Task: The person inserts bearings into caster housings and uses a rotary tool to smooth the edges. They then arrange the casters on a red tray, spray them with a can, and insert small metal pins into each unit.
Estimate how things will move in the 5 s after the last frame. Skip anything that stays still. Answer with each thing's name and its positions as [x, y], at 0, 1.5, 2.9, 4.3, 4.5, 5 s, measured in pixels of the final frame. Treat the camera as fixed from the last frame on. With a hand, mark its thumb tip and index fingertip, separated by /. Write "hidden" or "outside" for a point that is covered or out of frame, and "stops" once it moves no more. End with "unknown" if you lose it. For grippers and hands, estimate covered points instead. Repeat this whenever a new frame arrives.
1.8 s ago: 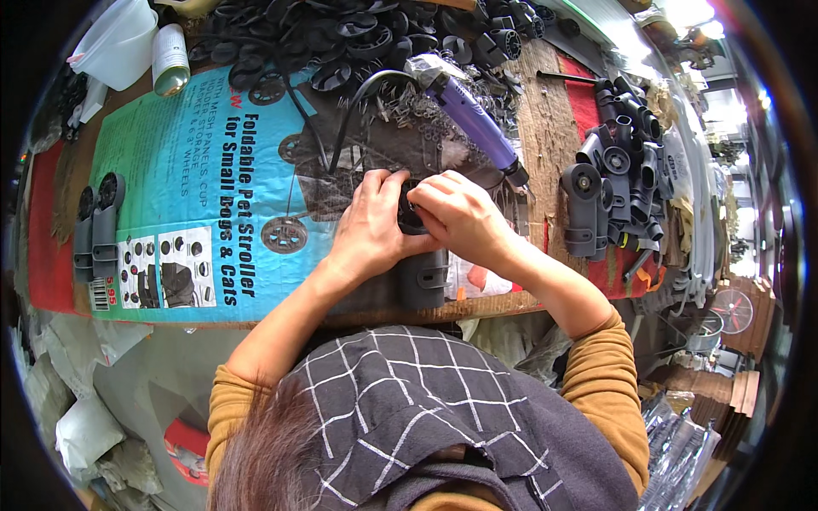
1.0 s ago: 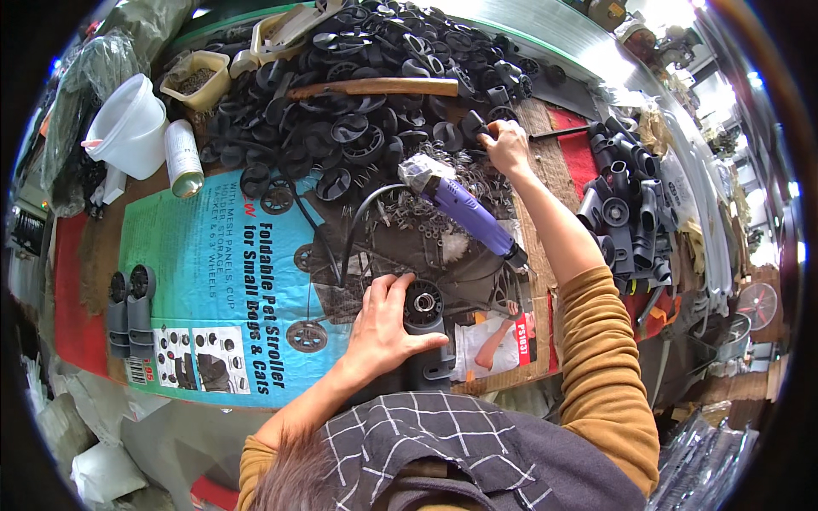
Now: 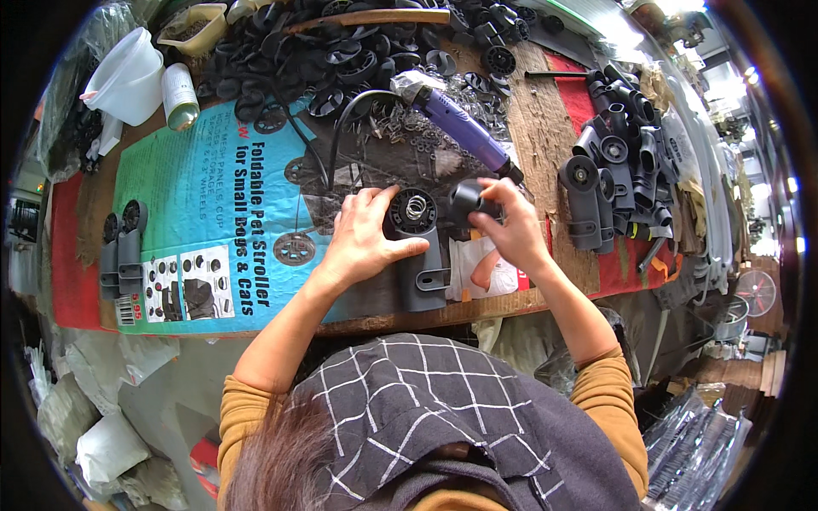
grey plastic caster housing: [418, 255] [451, 277] [411, 269] [427, 260] [422, 263] [424, 266]
round dark plastic joint cap: [473, 204] [442, 236] [418, 222] hidden hidden hidden
left hand: [422, 248]/[389, 186] [463, 254]/[434, 211] [430, 240]/[407, 193] [444, 230]/[423, 197] [441, 228]/[428, 213] [438, 226]/[429, 218]
right hand: [472, 215]/[484, 191] [440, 282]/[446, 240] [432, 190]/[435, 186] [498, 128]/[501, 133] [443, 216]/[450, 216] [455, 205]/[456, 201]

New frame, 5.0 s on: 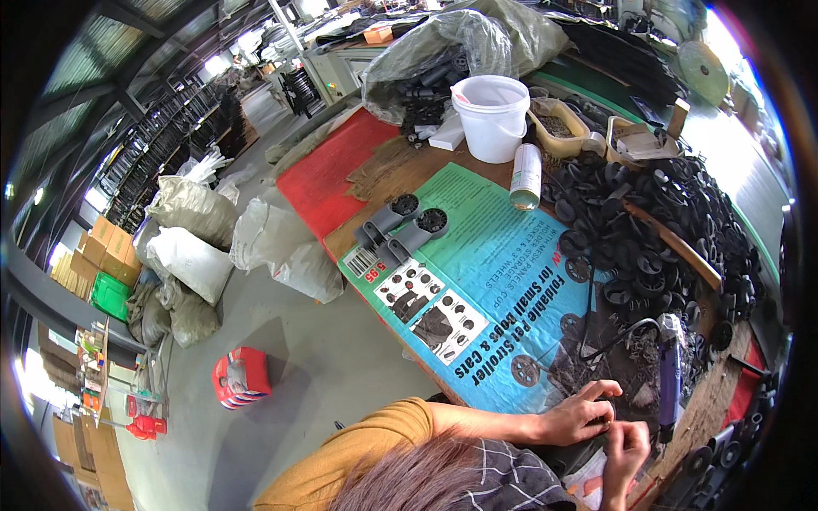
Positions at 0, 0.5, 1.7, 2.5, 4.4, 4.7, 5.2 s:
purple electric screwdriver: [670, 381] [698, 371] [689, 450] [668, 449] [662, 353] stops
grey plastic caster housing: [575, 448] [573, 447] [568, 447] [565, 449] [681, 407] hidden hidden
round dark plastic joint cap: hidden hidden [597, 412] [595, 411] [700, 377] hidden hidden
grey plastic caster housing: [415, 235] [415, 235] [415, 235] [415, 235] [415, 235] [415, 235] [438, 253]
left hand: [603, 431]/[604, 422] [602, 430]/[605, 421] [596, 431]/[602, 423] [592, 432]/[604, 415] [666, 399]/[676, 350] [511, 275]/[504, 252] [436, 261]/[425, 228]
right hand: [621, 426]/[624, 423] [680, 394]/[705, 366] [683, 467]/[703, 424] [649, 455]/[645, 422] [670, 413]/[673, 411] unknown

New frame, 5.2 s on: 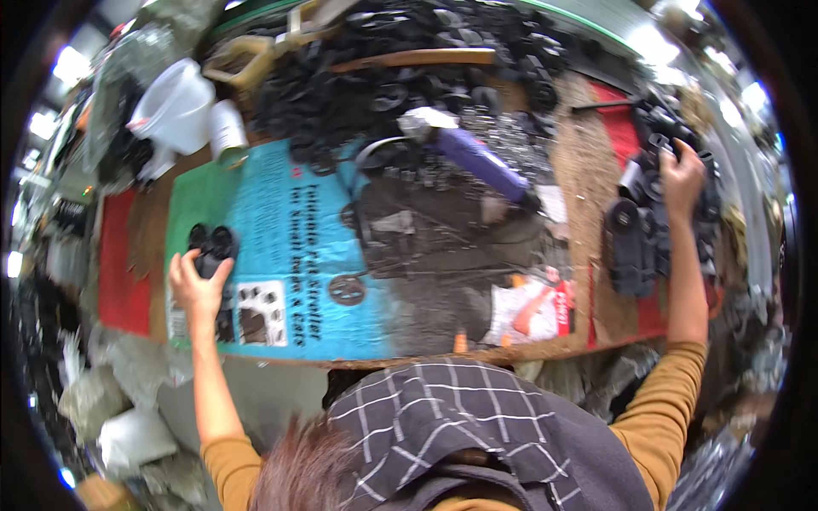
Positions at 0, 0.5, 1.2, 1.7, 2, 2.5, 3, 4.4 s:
grey plastic caster housing: [215, 262] [408, 309] [454, 300] [457, 292] [457, 302] [457, 302] [456, 299] [484, 315]
round dark plastic joint cap: hidden hidden hidden [543, 95] [523, 135] [502, 257] [457, 249] [485, 272]
left hand: [224, 267]/[193, 253] [431, 320]/[396, 237] [470, 287]/[438, 228] [468, 299]/[438, 235] [471, 234]/[451, 200] [469, 256]/[461, 221] [460, 287]/[435, 230] [508, 295]/[475, 256]
right hand: [668, 152]/[678, 141] [542, 137]/[556, 143] [460, 257]/[451, 239] [528, 100]/[558, 96] [515, 165]/[541, 124] [512, 281]/[516, 252] [464, 265]/[460, 232] [473, 316]/[479, 271]

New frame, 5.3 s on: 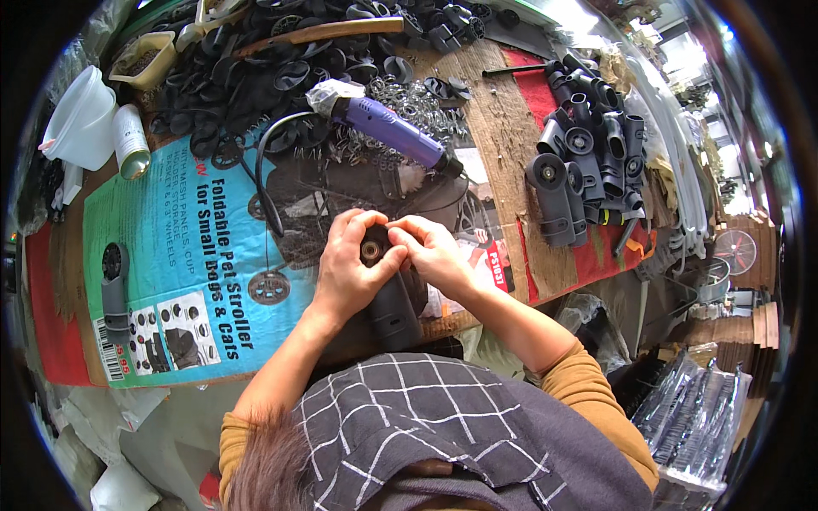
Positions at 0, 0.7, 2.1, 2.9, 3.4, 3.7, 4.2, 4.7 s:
purple electric screwdriver: [390, 130] [390, 130] [390, 130] [435, 104] [550, 199] [547, 206] [522, 232] [489, 246]
round dark plastic joint cap: [381, 244] [382, 248] [391, 238] [388, 230] stops
left hand: [401, 251]/[379, 221] [400, 262]/[383, 225] [415, 251]/[389, 212] [410, 247]/[401, 242] stops
right hand: [388, 233]/[383, 232] [462, 131]/[462, 127] [459, 193]/[458, 187] [415, 134]/[444, 89] [591, 196]/[544, 137] [576, 221]/[543, 140] [565, 283]/[517, 162] [496, 301]/[474, 164]

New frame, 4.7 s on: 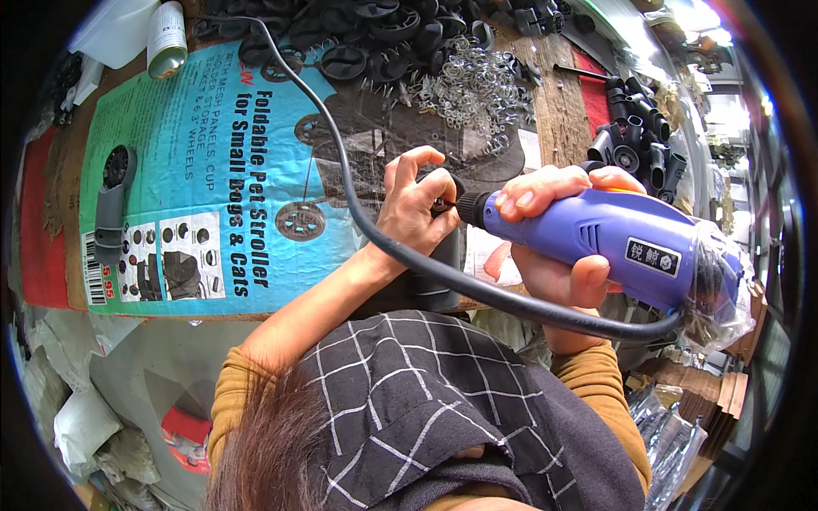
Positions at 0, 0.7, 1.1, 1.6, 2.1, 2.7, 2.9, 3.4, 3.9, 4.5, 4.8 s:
purple electric screwdriver: [607, 240] [585, 216] [598, 205] [489, 90] [511, 126] stops
grey plastic caster housing: [438, 253] [438, 253] [435, 255] [431, 245] [510, 179] hidden hidden hidden hidden hidden hidden
round dark plastic joint cap: [441, 188] [446, 197] [447, 191] [441, 189] [495, 119] hidden hidden hidden hidden hidden hidden
grey plastic caster housing: [112, 204] [112, 204] [112, 204] [112, 204] [112, 204] [108, 196] [228, 194] [431, 229] [430, 234] [438, 235] [437, 237]
round dark plastic joint cap: hidden hidden hidden hidden hidden hidden hidden hidden hidden [511, 5] [521, 68]
small metal coil spring: hidden hidden hidden hidden hidden hidden hidden [527, 108] [442, 184] [440, 194] [440, 194]
left hand: [449, 213]/[448, 201] [449, 214]/[452, 174] [455, 208]/[453, 169] [446, 187]/[445, 166] [525, 118]/[514, 80] [120, 201]/[93, 169] [237, 231]/[223, 127] [448, 217]/[402, 143] [451, 214]/[424, 155] [458, 225]/[423, 165] [454, 224]/[424, 164]
right hand: [612, 294]/[595, 158] [569, 298]/[550, 149] [570, 247]/[528, 128] [479, 118]/[506, 93] [512, 197]/[502, 154] [655, 150]/[665, 150] [605, 114]/[605, 115] [525, 108]/[533, 107] [443, 194]/[440, 174] [497, 7]/outside [545, 82]/[534, 68]

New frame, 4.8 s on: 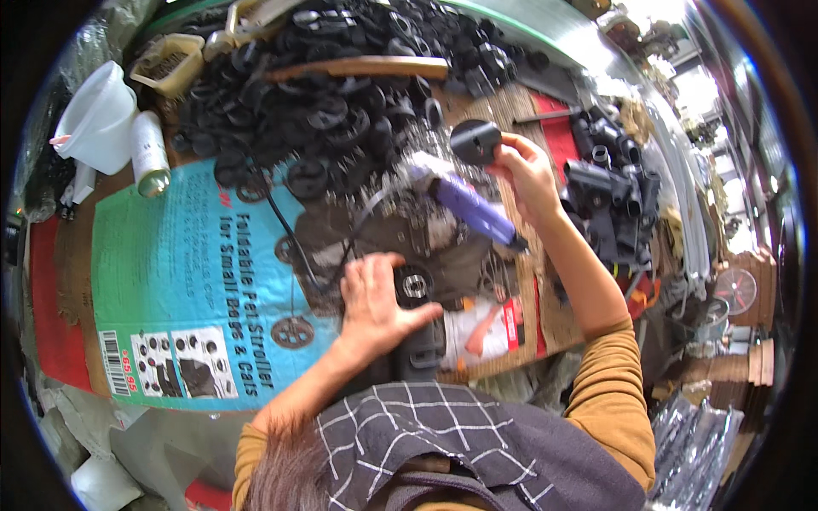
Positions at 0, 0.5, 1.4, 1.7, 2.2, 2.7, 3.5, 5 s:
grey plastic caster housing: [418, 326] [412, 341] [411, 345] [415, 346] [421, 343] [432, 350] [446, 379] [409, 354]
round dark plastic joint cap: [476, 142] [463, 296] [423, 290] [411, 291] [410, 293] [420, 297] [434, 349] [407, 301]
left hand: [432, 311]/[397, 260] [427, 318]/[386, 262] [421, 327]/[386, 264] [408, 317]/[389, 270] [402, 318]/[387, 293] [429, 271]/[410, 289] [452, 371]/[421, 336] [425, 315]/[403, 273]
right hand: [500, 151]/[488, 138] [448, 299]/[446, 274] [433, 304]/[430, 274] [424, 305]/[416, 278] [417, 313]/[407, 285] [427, 308]/[430, 277] [442, 374]/[444, 344] [415, 304]/[418, 302]

